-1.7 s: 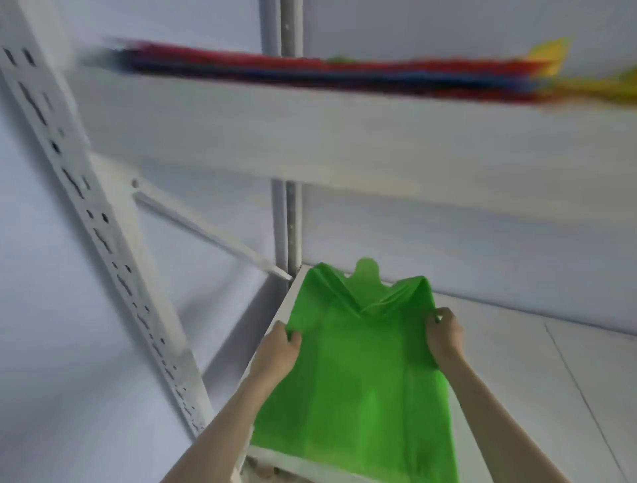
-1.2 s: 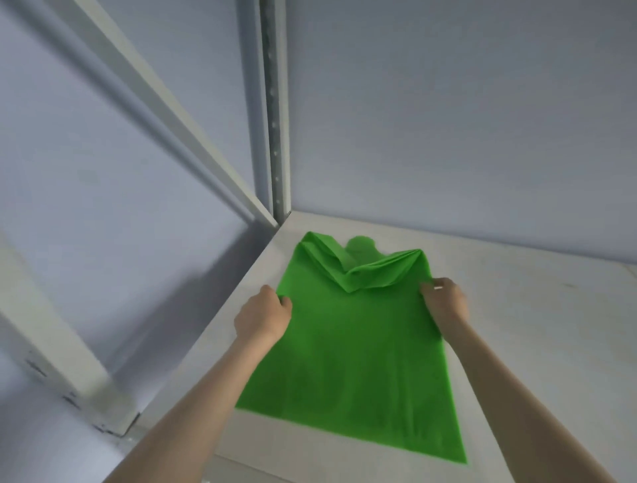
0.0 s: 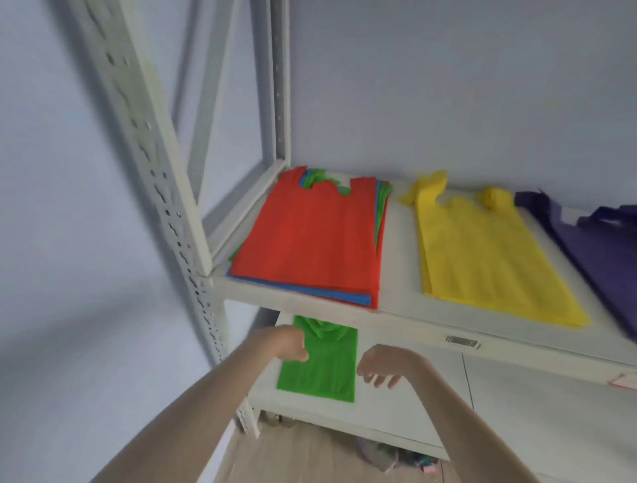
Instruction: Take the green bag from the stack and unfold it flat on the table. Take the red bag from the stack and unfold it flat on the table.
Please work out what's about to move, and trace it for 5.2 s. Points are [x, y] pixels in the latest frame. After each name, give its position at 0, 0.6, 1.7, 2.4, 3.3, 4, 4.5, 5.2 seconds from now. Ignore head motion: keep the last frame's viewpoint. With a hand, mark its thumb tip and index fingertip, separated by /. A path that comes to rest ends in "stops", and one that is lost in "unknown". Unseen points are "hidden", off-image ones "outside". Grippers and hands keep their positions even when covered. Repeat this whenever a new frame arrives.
red bag: [318, 234] [313, 238] [317, 249] [317, 249] [338, 250] [376, 253] [505, 385] [470, 467]
left hand: [301, 350]/[287, 351] [263, 225]/[250, 226] [264, 235]/[257, 234] [260, 237]/[255, 238] [293, 224]/[294, 227] [329, 217]/[328, 218] [463, 340]/[452, 341] [408, 449]/[406, 445]
right hand: [365, 369]/[360, 369] [366, 224]/[365, 222] [356, 208]/[365, 203] [350, 210]/[371, 216] [382, 215]/[389, 220] [439, 218]/[449, 210] [581, 336]/[574, 326] [525, 448]/[522, 442]

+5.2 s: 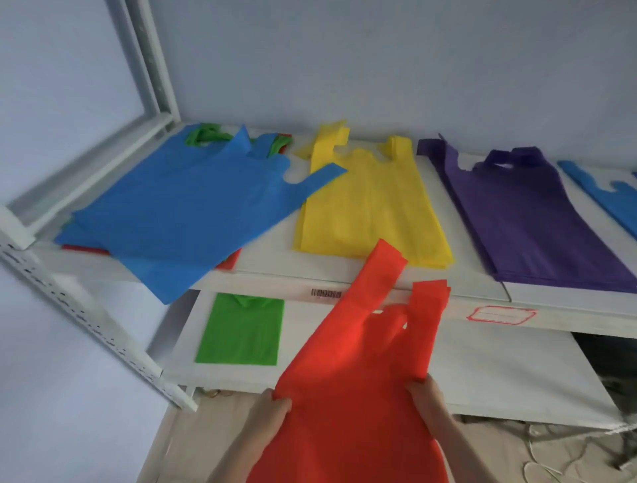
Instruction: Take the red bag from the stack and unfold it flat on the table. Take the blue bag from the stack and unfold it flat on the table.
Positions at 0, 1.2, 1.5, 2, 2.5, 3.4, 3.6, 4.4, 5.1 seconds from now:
red bag: [353, 413] [340, 338] stops
blue bag: [189, 209] [189, 209] [189, 209] [189, 209] [189, 209] [233, 232] [223, 212] [224, 235] [220, 233]
left hand: [288, 407]/[289, 403] [308, 331]/[307, 339] [308, 331]/[299, 329] [312, 331]/[303, 327] [261, 286]/[250, 300] [137, 179]/[121, 185] [112, 164]/[105, 171] [124, 195]/[108, 194] [122, 194]/[109, 196]
right hand: [406, 388]/[407, 383] [373, 321]/[375, 314] [375, 324]/[380, 314] [365, 334]/[358, 336] [324, 312]/[315, 321] [281, 188]/[279, 191] [260, 129]/[260, 133] [246, 172]/[267, 169] [242, 166]/[266, 166]

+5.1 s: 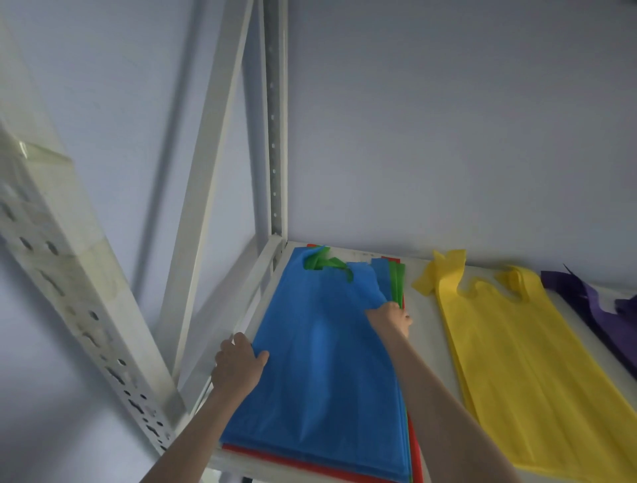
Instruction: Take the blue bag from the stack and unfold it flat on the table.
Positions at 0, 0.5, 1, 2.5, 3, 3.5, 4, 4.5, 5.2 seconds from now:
blue bag: [323, 364] [323, 361] [339, 370] [594, 421] outside outside outside outside outside
left hand: [262, 350]/[244, 348] [263, 350]/[245, 350] [274, 350]/[257, 342] [482, 346]/[489, 351] outside outside outside outside outside
right hand: [376, 314]/[396, 310] [362, 310]/[386, 300] [392, 318]/[401, 315] outside outside outside outside outside outside

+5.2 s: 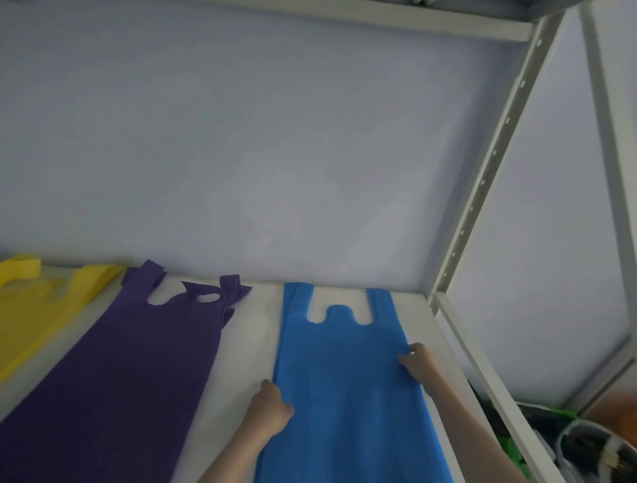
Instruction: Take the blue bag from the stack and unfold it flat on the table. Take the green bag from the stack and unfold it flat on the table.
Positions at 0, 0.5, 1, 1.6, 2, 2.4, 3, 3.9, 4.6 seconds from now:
blue bag: [348, 398] [355, 300] stops
left hand: [286, 400]/[278, 393] [216, 333]/[219, 320] [33, 319]/[48, 309] outside outside outside outside outside outside
right hand: [402, 361]/[406, 355] [346, 334]/[340, 323] [168, 313]/[182, 299] outside outside outside outside outside outside

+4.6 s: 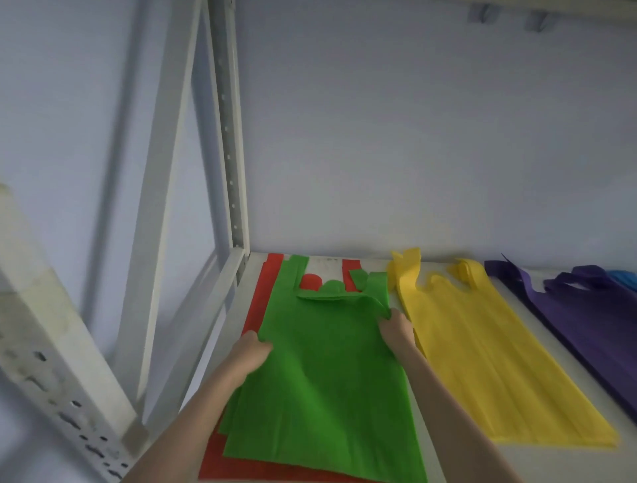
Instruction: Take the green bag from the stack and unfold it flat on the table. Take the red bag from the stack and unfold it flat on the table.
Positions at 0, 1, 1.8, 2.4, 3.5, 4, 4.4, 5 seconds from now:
green bag: [326, 373] outside outside [312, 473] stops
left hand: [271, 345]/[256, 333] outside outside [272, 464]/[270, 467] outside/[273, 469] outside outside/[317, 473] [237, 378]/[215, 372]
right hand: [381, 319]/[382, 320] outside outside [346, 433]/[346, 433] [347, 460]/[342, 447] outside outside [373, 339]/[375, 332]

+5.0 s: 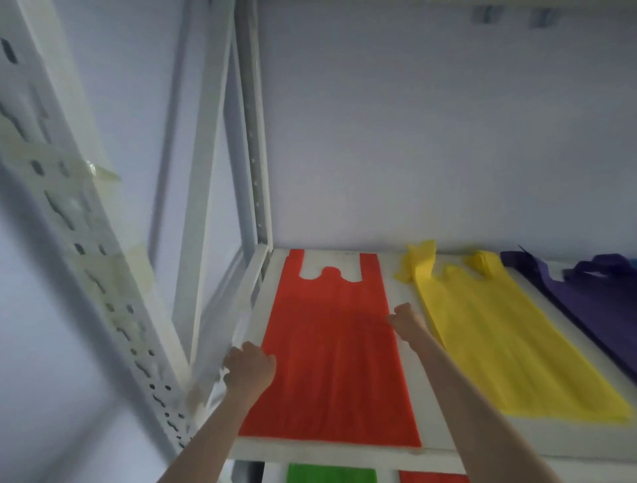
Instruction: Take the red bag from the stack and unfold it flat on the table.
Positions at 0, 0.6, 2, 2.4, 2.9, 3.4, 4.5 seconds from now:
red bag: [331, 354] [329, 348] outside outside [453, 450] [439, 455] [436, 451]
left hand: [268, 354]/[248, 350] [271, 353]/[273, 351] outside outside [410, 450]/[403, 442] [405, 461]/[396, 455] [400, 461]/[390, 449]
right hand: [390, 322]/[392, 317] [378, 304]/[385, 308] outside outside [480, 411]/[482, 410] [466, 433]/[465, 433] [464, 418]/[463, 417]

